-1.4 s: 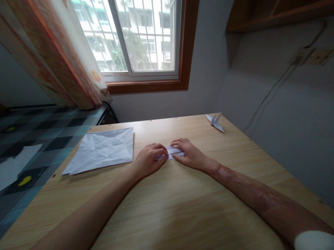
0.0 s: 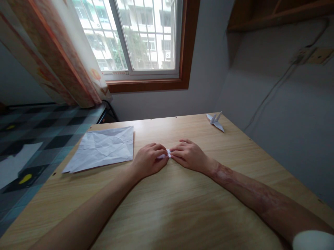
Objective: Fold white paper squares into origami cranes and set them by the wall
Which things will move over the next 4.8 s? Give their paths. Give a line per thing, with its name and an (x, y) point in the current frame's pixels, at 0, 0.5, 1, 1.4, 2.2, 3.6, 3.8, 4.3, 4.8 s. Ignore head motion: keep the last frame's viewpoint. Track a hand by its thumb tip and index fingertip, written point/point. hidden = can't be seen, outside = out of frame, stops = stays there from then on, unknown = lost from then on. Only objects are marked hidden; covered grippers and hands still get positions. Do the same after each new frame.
white folded origami paper: (169, 153) (171, 155) (171, 155) (169, 151) (169, 147) (169, 151) (170, 152) (172, 151) (173, 148)
left hand: (168, 157)/(169, 157) (167, 153)/(168, 153) (167, 154)/(167, 154) (167, 153)/(163, 145) (168, 150)/(166, 151) (169, 152)/(165, 148) (169, 154)/(165, 151) (170, 154)/(170, 153) (167, 151)/(167, 147)
right hand: (172, 157)/(170, 157) (174, 151)/(173, 153) (175, 154)/(173, 154) (172, 151)/(171, 153) (176, 147)/(173, 145) (175, 151)/(174, 152) (174, 152)/(173, 152) (174, 153)/(174, 151) (174, 152)/(174, 149)

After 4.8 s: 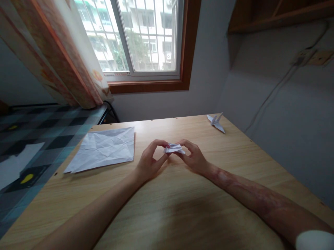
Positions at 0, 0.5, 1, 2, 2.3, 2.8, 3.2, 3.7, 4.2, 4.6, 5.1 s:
white folded origami paper: (174, 149) (174, 147) (175, 145) (171, 148) (171, 150) (170, 150) (168, 150) (169, 151) (173, 153) (169, 152) (170, 156)
left hand: (168, 152)/(168, 148) (169, 153)/(172, 148) (169, 152)/(167, 152) (167, 149)/(164, 150) (169, 152)/(168, 152) (169, 150)/(167, 145) (167, 146)/(164, 151) (168, 147)/(164, 152) (174, 156)/(171, 153) (169, 149)/(169, 155) (169, 149)/(167, 160)
right hand: (174, 153)/(174, 150) (174, 152)/(173, 149) (175, 150)/(174, 148) (175, 149)/(175, 148) (174, 150)/(173, 149) (174, 149)/(176, 140) (174, 151)/(173, 138) (174, 156)/(169, 147) (172, 152)/(175, 153) (172, 154)/(170, 144) (172, 151)/(170, 153)

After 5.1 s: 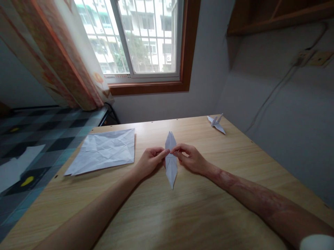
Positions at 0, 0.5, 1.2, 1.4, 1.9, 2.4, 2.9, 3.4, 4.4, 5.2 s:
white folded origami paper: (171, 157) (168, 155) (174, 151) (173, 155) (169, 152) (169, 155) (171, 156) (172, 156) (164, 157) (170, 158)
left hand: (170, 150)/(167, 161) (166, 147)/(168, 157) (171, 154)/(168, 148) (173, 155)/(172, 156) (170, 151)/(165, 156) (169, 149)/(167, 158) (169, 151)/(172, 148) (172, 156)/(172, 149) (163, 149)/(166, 149) (169, 150)/(167, 149)
right hand: (173, 153)/(171, 154) (170, 164)/(167, 146) (176, 151)/(179, 156) (175, 151)/(180, 159) (174, 156)/(171, 148) (173, 154)/(172, 151) (174, 151)/(175, 153) (175, 150)/(175, 152) (175, 156)/(167, 151) (171, 153)/(172, 150)

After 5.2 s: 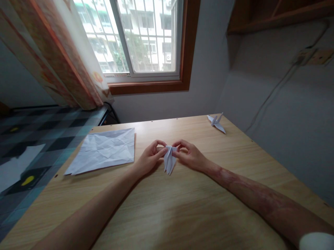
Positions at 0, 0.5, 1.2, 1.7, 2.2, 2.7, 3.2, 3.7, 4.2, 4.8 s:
white folded origami paper: (170, 157) (167, 161) (169, 156) (173, 159) (173, 156) (174, 150) (174, 149) (172, 152) (169, 152) (172, 156)
left hand: (169, 149)/(167, 149) (172, 151)/(171, 150) (169, 152)/(170, 151) (172, 153)/(172, 155) (175, 157)/(174, 156) (177, 161)/(174, 163) (173, 154)/(169, 167) (171, 151)/(171, 153) (169, 149)/(166, 153) (173, 154)/(169, 155)
right hand: (171, 153)/(172, 150) (171, 155)/(177, 154) (173, 155)/(176, 159) (175, 152)/(179, 148) (175, 150)/(177, 147) (178, 146)/(180, 145) (178, 145)/(179, 145) (176, 149)/(175, 146) (169, 163)/(169, 148) (174, 153)/(174, 151)

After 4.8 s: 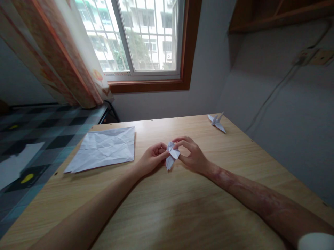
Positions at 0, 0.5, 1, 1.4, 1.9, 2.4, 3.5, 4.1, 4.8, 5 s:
white folded origami paper: (172, 155) (175, 154) (175, 158) (169, 152) (174, 145) (174, 150) (173, 154) (173, 149) stops
right hand: (173, 152)/(174, 150) (174, 149)/(175, 148) (175, 150)/(175, 143) (177, 153)/(172, 140) (176, 148)/(175, 149) (175, 148)/(175, 140) (175, 151)/(175, 138) (175, 150)/(175, 151) (176, 155)/(172, 154) (182, 147)/(180, 135)

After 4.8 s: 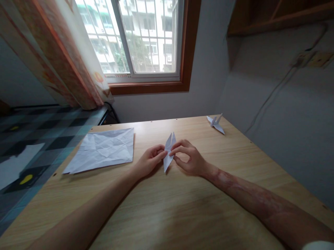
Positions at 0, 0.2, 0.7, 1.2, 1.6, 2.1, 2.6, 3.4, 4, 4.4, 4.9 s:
left hand: (169, 152)/(169, 154) (169, 152)/(168, 155) (170, 152)/(166, 159) (171, 153)/(165, 160) (169, 150)/(165, 157) (171, 152)/(166, 158) (170, 152)/(168, 158) (163, 145)/(165, 151) (170, 153)/(170, 155) (166, 147)/(167, 150) (168, 150)/(165, 146)
right hand: (175, 156)/(170, 155) (181, 148)/(179, 136) (179, 145)/(180, 140) (179, 146)/(181, 142) (178, 146)/(179, 145) (177, 145)/(180, 144) (177, 143)/(178, 144) (167, 161)/(171, 158) (172, 151)/(178, 158) (171, 153)/(169, 154) (178, 146)/(179, 148)

